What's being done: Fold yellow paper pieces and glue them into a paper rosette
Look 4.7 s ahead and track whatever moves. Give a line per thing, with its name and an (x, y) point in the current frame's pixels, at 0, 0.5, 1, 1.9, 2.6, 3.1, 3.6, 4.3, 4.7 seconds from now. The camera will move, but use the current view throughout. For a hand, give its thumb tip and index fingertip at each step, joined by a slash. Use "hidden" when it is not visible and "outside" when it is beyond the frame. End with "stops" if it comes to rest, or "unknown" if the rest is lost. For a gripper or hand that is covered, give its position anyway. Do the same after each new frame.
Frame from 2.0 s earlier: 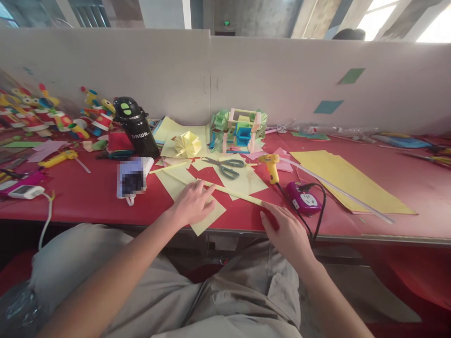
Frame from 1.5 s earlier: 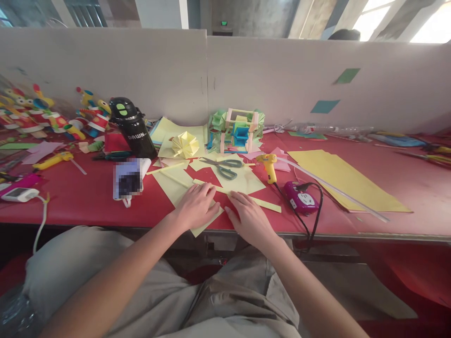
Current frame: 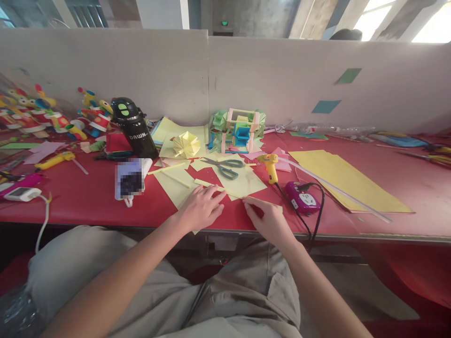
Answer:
left hand: (222, 205)/(227, 193) (222, 202)/(225, 191) (222, 206)/(220, 190) (218, 202)/(215, 190) (217, 202)/(215, 190) (216, 200)/(215, 190) (216, 202)/(216, 191) (214, 201)/(212, 188) (214, 201)/(212, 188)
right hand: (248, 205)/(241, 202) (249, 207)/(242, 202) (257, 210)/(251, 206) (258, 211)/(251, 207) (257, 213)/(251, 207) (262, 212)/(256, 208) (261, 213)/(255, 209) (265, 213)/(258, 209) (266, 213)/(259, 208)

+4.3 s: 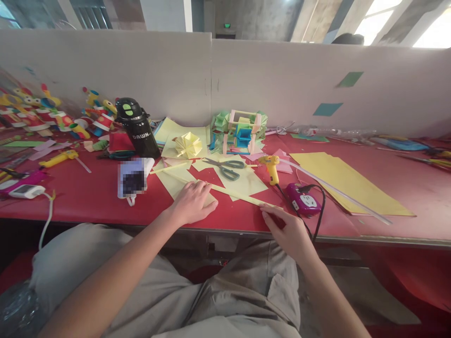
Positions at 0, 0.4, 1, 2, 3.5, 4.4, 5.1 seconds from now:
wide pale yellow paper rectangle: (186, 192) (186, 192) (186, 192) (186, 192) (208, 185) (214, 194) (210, 198)
left hand: (216, 201)/(214, 188) (216, 201)/(213, 189) (216, 201)/(215, 188) (208, 193)/(209, 187) (182, 177)/(183, 173) (206, 187)/(209, 178) (201, 185)/(199, 189)
right hand: (266, 213)/(259, 209) (267, 213)/(261, 209) (265, 212)/(260, 209) (256, 198)/(252, 200) (247, 177)/(241, 182) (241, 176)/(240, 172) (243, 184)/(239, 174)

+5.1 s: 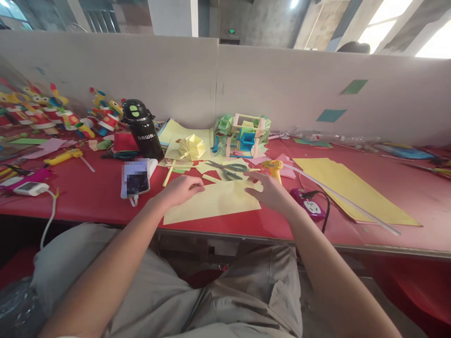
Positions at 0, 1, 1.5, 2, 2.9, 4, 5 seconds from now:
wide pale yellow paper rectangle: (214, 201) (216, 204) (217, 206) (204, 230) (209, 236) stops
left hand: (204, 188)/(202, 192) (190, 191)/(198, 196) (196, 196)/(199, 200) (221, 190)/(222, 188) (209, 168)/(219, 180) (218, 178)/(216, 183) (217, 177)/(216, 183)
right hand: (246, 188)/(242, 178) (247, 196)/(239, 197) (251, 199)/(238, 198) (227, 179)/(217, 182) (223, 175)/(222, 173) (218, 179)/(217, 182) (217, 180)/(217, 181)

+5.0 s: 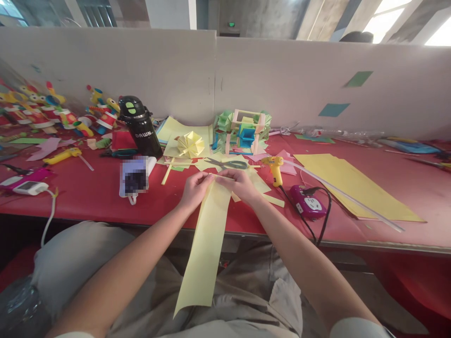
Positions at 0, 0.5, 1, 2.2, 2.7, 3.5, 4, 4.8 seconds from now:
wide pale yellow paper rectangle: (209, 237) (213, 240) (214, 240) (207, 216) (213, 209) (214, 195) (215, 190) (212, 185)
left hand: (216, 175)/(215, 181) (215, 176)/(214, 185) (216, 176)/(214, 185) (221, 182)/(219, 182) (220, 189)/(219, 186) (214, 189)/(210, 189) (210, 187)/(204, 184) (198, 184)/(195, 180)
right hand: (216, 177)/(216, 179) (217, 178)/(217, 179) (217, 177)/(218, 180) (233, 163)/(233, 169) (241, 159)/(241, 165) (252, 155)/(250, 162) (255, 155)/(254, 162) (253, 157)/(253, 165)

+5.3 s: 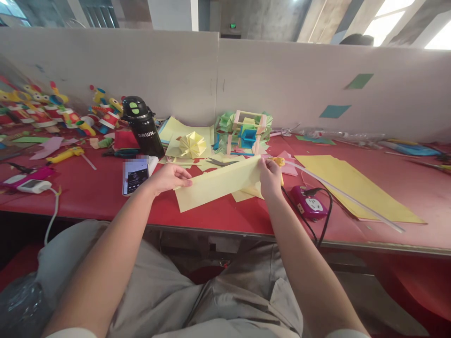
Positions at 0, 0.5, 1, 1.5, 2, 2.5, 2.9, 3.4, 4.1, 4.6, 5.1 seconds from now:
wide pale yellow paper rectangle: (218, 183) (223, 179) (220, 178) (222, 181) (217, 182) (217, 191) (225, 205) (231, 206) (230, 212) (224, 211) (219, 211)
left hand: (195, 186)/(192, 180) (190, 179)/(188, 176) (190, 167)/(185, 165) unknown
right hand: (259, 155)/(259, 165) (267, 156)/(265, 165) (261, 161)/(258, 167) (256, 169)/(257, 171) (254, 172)/(252, 170) (253, 178)/(253, 181) (263, 193)/(259, 195) (211, 192)/(213, 198) (197, 208)/(195, 191) (209, 217)/(207, 197) (238, 219)/(237, 198)

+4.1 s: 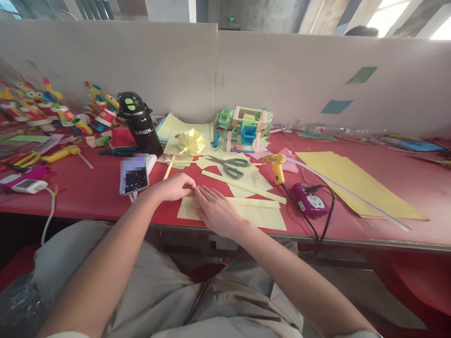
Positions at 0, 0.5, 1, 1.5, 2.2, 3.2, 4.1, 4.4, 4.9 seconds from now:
wide pale yellow paper rectangle: (230, 210) (224, 210) (219, 210) (219, 207) stops
left hand: (196, 193)/(194, 196) (191, 197)/(187, 196) (188, 196)/(182, 196) (188, 193)/(182, 194) (202, 195)/(199, 196) (185, 194)/(191, 199) (204, 211)/(207, 195) (215, 215)/(217, 197) (220, 221)/(227, 201)
right hand: (196, 207)/(194, 189) (209, 215)/(207, 195) (238, 217)/(237, 196) (257, 199)/(253, 199) (249, 192)/(247, 196) (253, 201)/(246, 202) (239, 211)/(233, 197) (234, 212)/(228, 198) (236, 212)/(230, 200)

